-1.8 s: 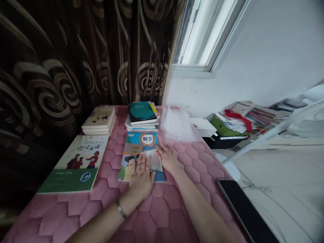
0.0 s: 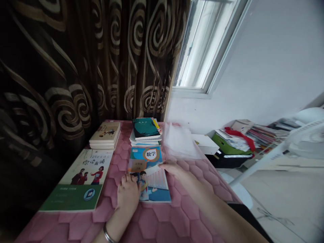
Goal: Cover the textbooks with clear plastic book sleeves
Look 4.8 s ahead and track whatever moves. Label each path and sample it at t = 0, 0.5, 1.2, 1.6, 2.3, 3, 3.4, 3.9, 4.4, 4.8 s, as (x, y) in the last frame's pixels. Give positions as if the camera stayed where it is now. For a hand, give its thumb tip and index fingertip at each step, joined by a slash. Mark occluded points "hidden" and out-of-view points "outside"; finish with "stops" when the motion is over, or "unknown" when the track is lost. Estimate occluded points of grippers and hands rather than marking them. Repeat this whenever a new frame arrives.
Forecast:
blue math textbook: (148, 173) (160, 156) (153, 180) (155, 186) (153, 187) (153, 187) (153, 187) (151, 186) (151, 186) (152, 188)
clear plastic book sleeve: (150, 173) (159, 157) (154, 180) (157, 185) (148, 173) (143, 142) (144, 146) (147, 149) stops
left hand: (137, 181)/(132, 178) (138, 169)/(143, 169) unknown

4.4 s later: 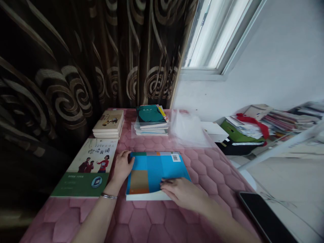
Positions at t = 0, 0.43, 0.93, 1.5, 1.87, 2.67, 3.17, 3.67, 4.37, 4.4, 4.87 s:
blue math textbook: (157, 174) (159, 177) (160, 177) (159, 172) (161, 183) (161, 189) (161, 189) (162, 188) stops
clear plastic book sleeve: (151, 140) (151, 140) (151, 140) (151, 140) (151, 140) (151, 140) (156, 149) (154, 147) (154, 143) stops
left hand: (132, 157)/(132, 152) (138, 169)/(136, 172) (146, 166)/(145, 161) (155, 197)/(158, 183) (156, 217)/(159, 203) (127, 157)/(129, 159) (135, 150)/(134, 148) (132, 151)/(132, 149) (132, 154)/(134, 148) (132, 154)/(134, 148) (135, 153)/(133, 148)
right hand: (164, 189)/(162, 194) (165, 167)/(163, 169) (158, 168)/(153, 157) (162, 163)/(158, 152) (160, 164)/(157, 157) (153, 160)/(149, 153) (136, 182)/(135, 170) (140, 174)/(140, 162) (140, 171)/(140, 158) stops

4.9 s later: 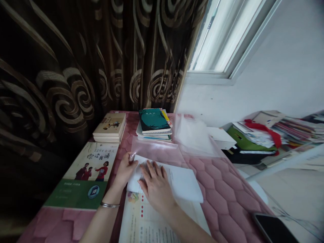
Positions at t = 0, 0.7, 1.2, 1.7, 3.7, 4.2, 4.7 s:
clear plastic book sleeve: (157, 152) (157, 149) (157, 150) (158, 146) (162, 146) stops
left hand: (136, 161)/(134, 155) (137, 159)/(135, 157) (137, 158)/(135, 157) (136, 155)/(136, 154) stops
right hand: (140, 180)/(141, 167) (140, 179)/(140, 167) (140, 180)/(139, 168) (145, 173)/(140, 164) unknown

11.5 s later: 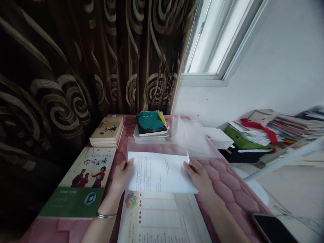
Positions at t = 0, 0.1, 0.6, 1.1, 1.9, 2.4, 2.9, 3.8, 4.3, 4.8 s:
blue math textbook: (160, 194) (160, 194) (160, 192) (159, 191) (160, 189) (159, 188) stops

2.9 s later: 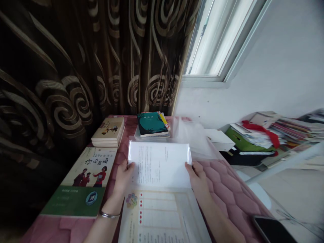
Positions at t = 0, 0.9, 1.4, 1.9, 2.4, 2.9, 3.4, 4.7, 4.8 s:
clear plastic book sleeve: (159, 152) (159, 152) (161, 152) (160, 152) (159, 152) (158, 153) (156, 159) stops
left hand: (135, 163)/(134, 163) (135, 164)/(135, 163) (136, 162)/(136, 164) (135, 162)/(135, 163) (134, 162)/(134, 164) (132, 164)/(132, 165) (135, 166)/(130, 160) (133, 168)/(139, 162) (137, 175)/(144, 167)

